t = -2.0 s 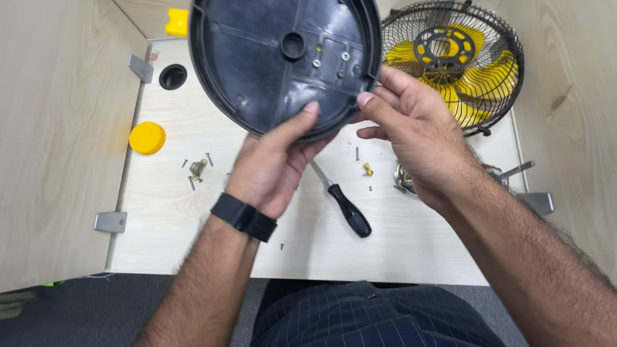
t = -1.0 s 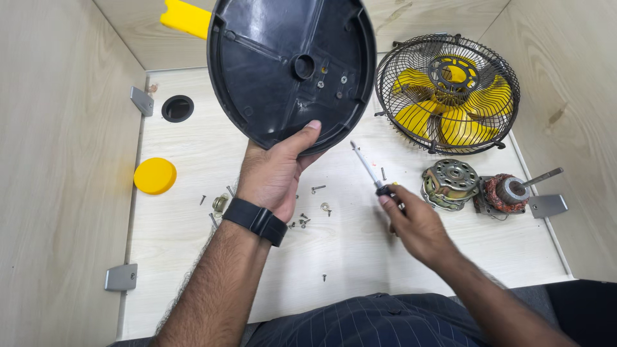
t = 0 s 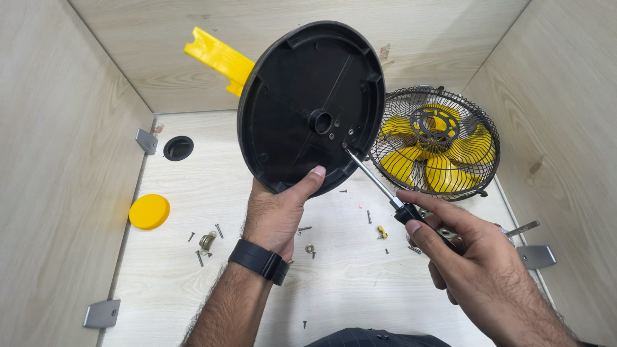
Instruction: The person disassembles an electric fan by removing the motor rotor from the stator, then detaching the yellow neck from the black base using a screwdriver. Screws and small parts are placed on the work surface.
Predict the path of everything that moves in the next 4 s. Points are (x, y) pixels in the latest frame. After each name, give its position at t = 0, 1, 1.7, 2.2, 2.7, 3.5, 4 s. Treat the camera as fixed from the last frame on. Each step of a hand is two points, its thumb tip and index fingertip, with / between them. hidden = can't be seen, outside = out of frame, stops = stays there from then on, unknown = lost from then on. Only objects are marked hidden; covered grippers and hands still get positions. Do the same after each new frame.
black round fan base with yellow neck: (311, 111) (341, 123) (337, 159) (315, 152) (328, 160) (319, 153) (309, 149)
black-handled screwdriver: (406, 212) (418, 228) (409, 229) (400, 241) (403, 231) (393, 230) (399, 231)
small metal screw: (344, 145) (345, 159) (339, 189) (330, 182) (335, 192) (324, 183) (323, 183)
left hand: (322, 173)/(299, 156) (320, 180)/(317, 178) (315, 209)/(312, 220) (305, 204)/(302, 200) (309, 210)/(307, 220) (305, 203)/(302, 215) (300, 203)/(296, 206)
right hand: (415, 230)/(410, 209) (431, 219)/(430, 257) (418, 254)/(436, 234) (421, 249)/(417, 278) (414, 258)/(430, 239) (406, 249)/(418, 232) (441, 230)/(433, 263)

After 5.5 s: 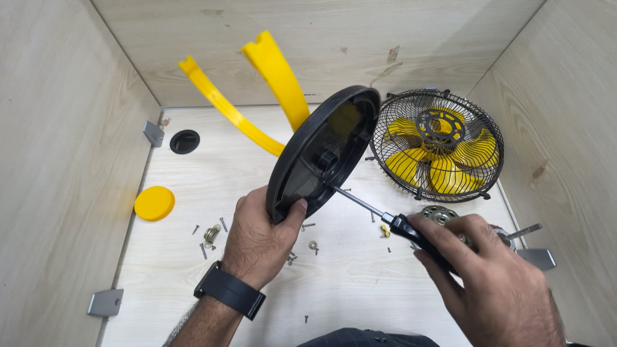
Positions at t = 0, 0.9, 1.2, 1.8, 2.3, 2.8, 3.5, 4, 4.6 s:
black round fan base with yellow neck: (324, 154) (341, 147) (335, 137) (323, 125) (317, 131) (324, 131) (323, 140) (321, 147) (328, 153)
black-handled screwdriver: (401, 227) (413, 231) (416, 230) (410, 231) (399, 211) (401, 204) (413, 217) (413, 223) (421, 220)
small metal screw: (329, 185) (343, 180) (341, 174) (336, 164) (325, 167) (325, 167) (333, 177) (335, 184) (338, 189)
left hand: (304, 203)/(298, 219) (319, 198)/(313, 215) (320, 192)/(312, 198) (313, 186)/(307, 191) (304, 185)/(296, 192) (303, 183)/(296, 192) (310, 192)/(298, 193) (311, 201)/(305, 204) (319, 209)/(314, 211)
right hand: (422, 260)/(425, 226) (438, 254)/(452, 243) (442, 257)/(438, 248) (454, 244)/(442, 252) (411, 243)/(430, 219) (412, 224)/(420, 199) (424, 248)/(437, 231) (427, 250)/(443, 238) (442, 240)/(448, 234)

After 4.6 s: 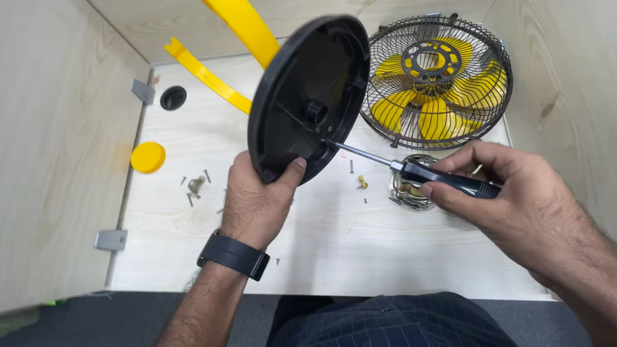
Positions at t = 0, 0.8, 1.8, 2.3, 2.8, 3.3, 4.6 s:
black round fan base with yellow neck: (309, 101) (314, 112) (284, 89) (283, 85) (288, 91) (296, 91) (313, 97)
black-handled screwdriver: (413, 171) (406, 196) (396, 172) (397, 170) (392, 185) (378, 126) (373, 129)
small metal screw: (324, 141) (327, 151) (310, 130) (315, 123) (323, 128) (331, 129) hidden
left hand: (301, 162)/(298, 165) (300, 173)/(296, 180) (277, 154)/(257, 149) (284, 152)/(268, 145) (298, 155)/(281, 146) (306, 157)/(296, 151) (318, 155)/(317, 154)
right hand: (433, 191)/(442, 185) (413, 222)/(429, 211) (413, 193)/(423, 194) (410, 193)/(426, 191) (399, 198)/(404, 203) (346, 135)/(358, 147) (350, 134)/(354, 137)

